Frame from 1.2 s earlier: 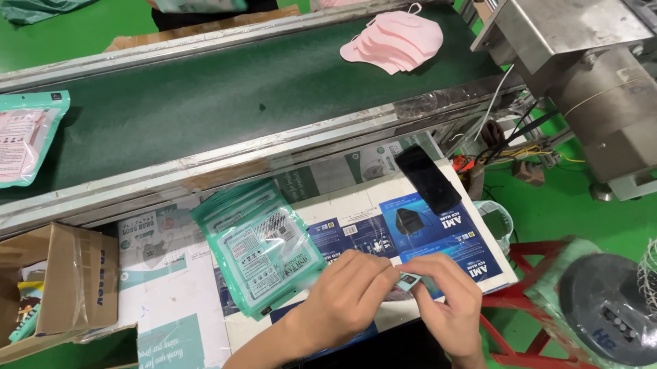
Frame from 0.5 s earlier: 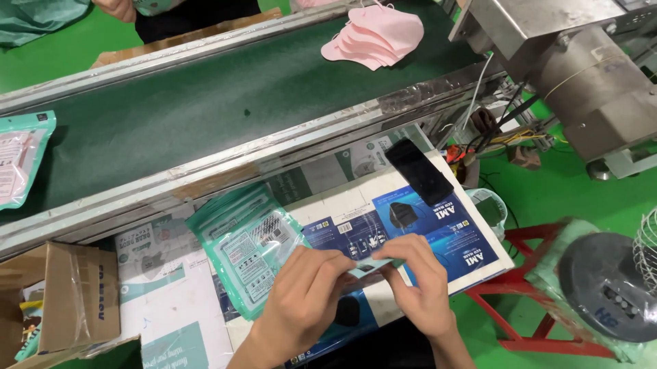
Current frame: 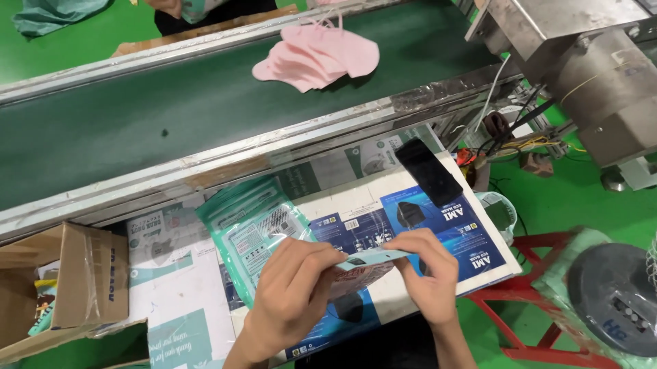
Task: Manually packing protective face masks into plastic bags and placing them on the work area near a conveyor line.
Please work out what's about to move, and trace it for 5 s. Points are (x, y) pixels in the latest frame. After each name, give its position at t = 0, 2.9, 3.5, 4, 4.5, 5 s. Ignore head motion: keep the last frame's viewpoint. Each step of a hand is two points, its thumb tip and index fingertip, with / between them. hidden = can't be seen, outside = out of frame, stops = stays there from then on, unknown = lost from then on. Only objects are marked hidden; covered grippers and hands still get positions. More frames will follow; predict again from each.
green plastic bag filled with pink masks: (364, 268) (235, 72) stops
right hand: (391, 256)/(391, 244) (306, 97)/(314, 84) (303, 98)/(310, 84) (303, 98)/(310, 84) (304, 98)/(311, 84) (297, 108)/(301, 94)

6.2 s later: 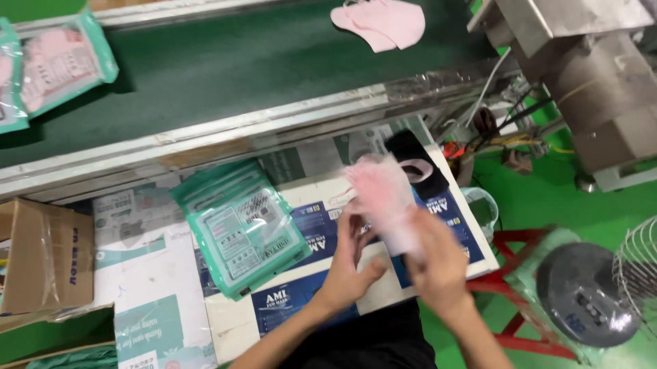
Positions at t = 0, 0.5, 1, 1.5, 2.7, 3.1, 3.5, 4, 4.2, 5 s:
stack of pink face masks: (385, 203) (383, 235) (374, 245) (368, 236) (333, 316) (366, 317) (417, 241) (377, 263) (374, 249) (354, 230)
green plastic zip bag: (244, 232) (244, 232) (244, 232) (244, 232) (330, 231) (321, 253) (346, 200) (327, 236) (341, 218) (365, 227)
left hand: (393, 260)/(370, 211) (400, 264)/(401, 241) (380, 263)/(354, 208) (366, 265)/(363, 237) (326, 274)/(334, 255) (306, 259)/(317, 242) (368, 259)/(377, 231) (380, 261)/(383, 242) (383, 268)/(389, 246) (399, 288)/(414, 265)
right hand: (411, 234)/(417, 213) (415, 250)/(445, 207) (388, 263)/(392, 221) (388, 261)/(393, 227) (366, 309)/(347, 291) (400, 321)/(380, 297) (410, 267)/(425, 237) (389, 268)/(393, 236) (397, 255)/(391, 236) (379, 249)/(381, 229)

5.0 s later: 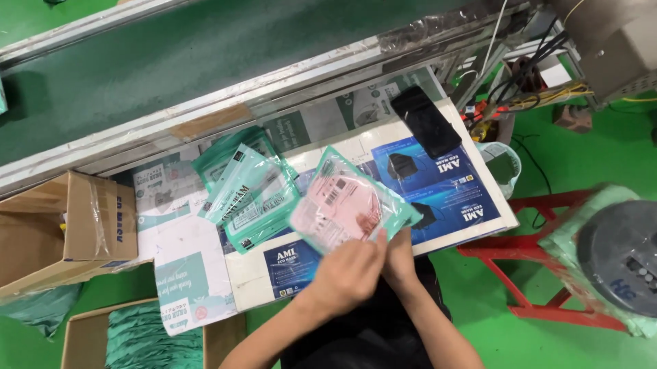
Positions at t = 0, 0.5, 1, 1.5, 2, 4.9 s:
stack of pink face masks: (344, 210) hidden hidden hidden hidden (48, 55)
green plastic zip bag: (351, 205) (389, 234) (345, 205) (307, 200) (315, 203) (51, 53)
stack of pink face masks: hidden outside outside outside outside (268, 6)
left hand: (368, 253)/(377, 228) (372, 234)/(377, 221) (338, 232)/(344, 209) (286, 206)/(275, 198) (263, 207)/(252, 192) (449, 282)/(454, 271)
right hand: (363, 225)/(367, 207) (403, 242)/(401, 221) (382, 230)/(371, 211) (352, 208)/(347, 192) (373, 216)/(369, 201) (280, 25)/outside

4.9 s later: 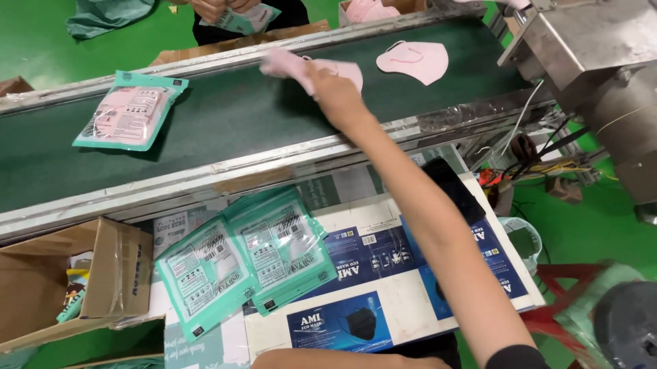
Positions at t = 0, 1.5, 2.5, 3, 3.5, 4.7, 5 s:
stack of pink face masks: (311, 73) (390, 282) (397, 279) (401, 302) (369, 352) (386, 304) (366, 300)
green plastic zip bag: (282, 251) (282, 251) (282, 251) (287, 246) (363, 289) (353, 278) (372, 300)
left hand: (490, 364)/(496, 353) (394, 309)/(371, 256) (396, 329)/(385, 307) (296, 297)/(295, 281) (339, 310)/(351, 292) (394, 325)/(396, 301) (418, 363)/(424, 334)
right hand: (322, 91)/(313, 64) (396, 306)/(408, 254) (402, 299)/(401, 275) (416, 316)/(416, 288) (398, 343)/(381, 328) (400, 308)/(399, 281) (393, 315)/(389, 289)

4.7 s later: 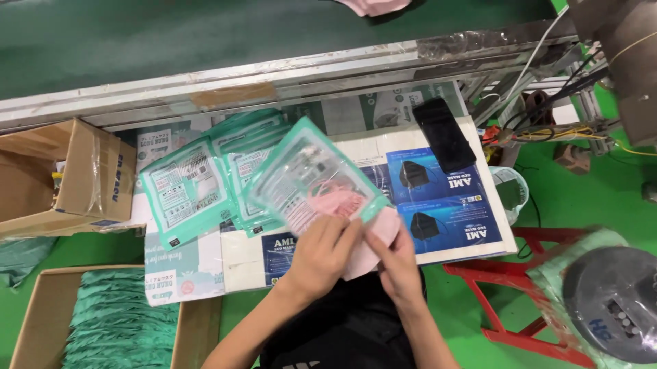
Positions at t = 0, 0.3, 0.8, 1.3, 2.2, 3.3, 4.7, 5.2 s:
stack of pink face masks: (357, 231) (336, 222) (333, 227) hidden hidden (295, 209) (111, 15) (111, 15)
green plastic zip bag: (313, 184) (338, 218) (349, 243) (426, 258) (366, 216) (313, 201) (111, 12) (111, 12)
left hand: (352, 239)/(356, 216) (371, 278)/(380, 252) (367, 260)/(377, 235) (405, 255)/(419, 242) (330, 225)/(338, 198) (264, 190)/(246, 168) unknown
right hand: (369, 234)/(374, 211) (363, 242)/(364, 220) (387, 260)/(387, 246) (428, 256)/(435, 241) (398, 230)/(393, 208) (380, 213)/(382, 210) (324, 23)/outside (311, 19)/outside

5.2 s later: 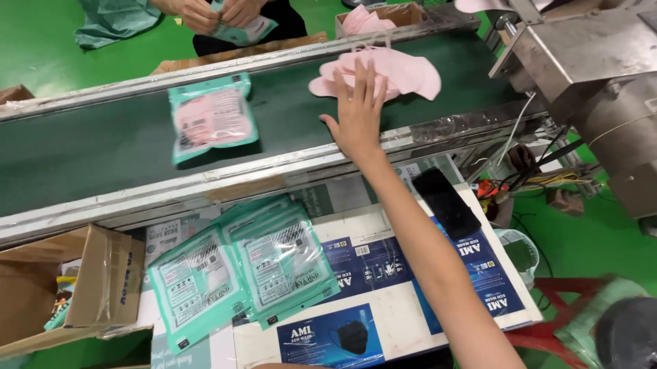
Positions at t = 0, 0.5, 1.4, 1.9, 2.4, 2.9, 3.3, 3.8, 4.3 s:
stack of pink face masks: (380, 76) (318, 83) (388, 242) (377, 279) (389, 290) (409, 273) (415, 265) (395, 282) outside
green plastic zip bag: (197, 285) (197, 285) (197, 285) (197, 285) (197, 285) (197, 285) (208, 265) (189, 260) (300, 282)
right hand: (323, 116)/(338, 72) (325, 109)/(317, 81) (434, 271)/(476, 237) (397, 304)/(408, 259) (397, 310)/(406, 266) (409, 297)/(407, 273) (413, 285)/(425, 261) (398, 301)/(402, 273) outside/(346, 358)

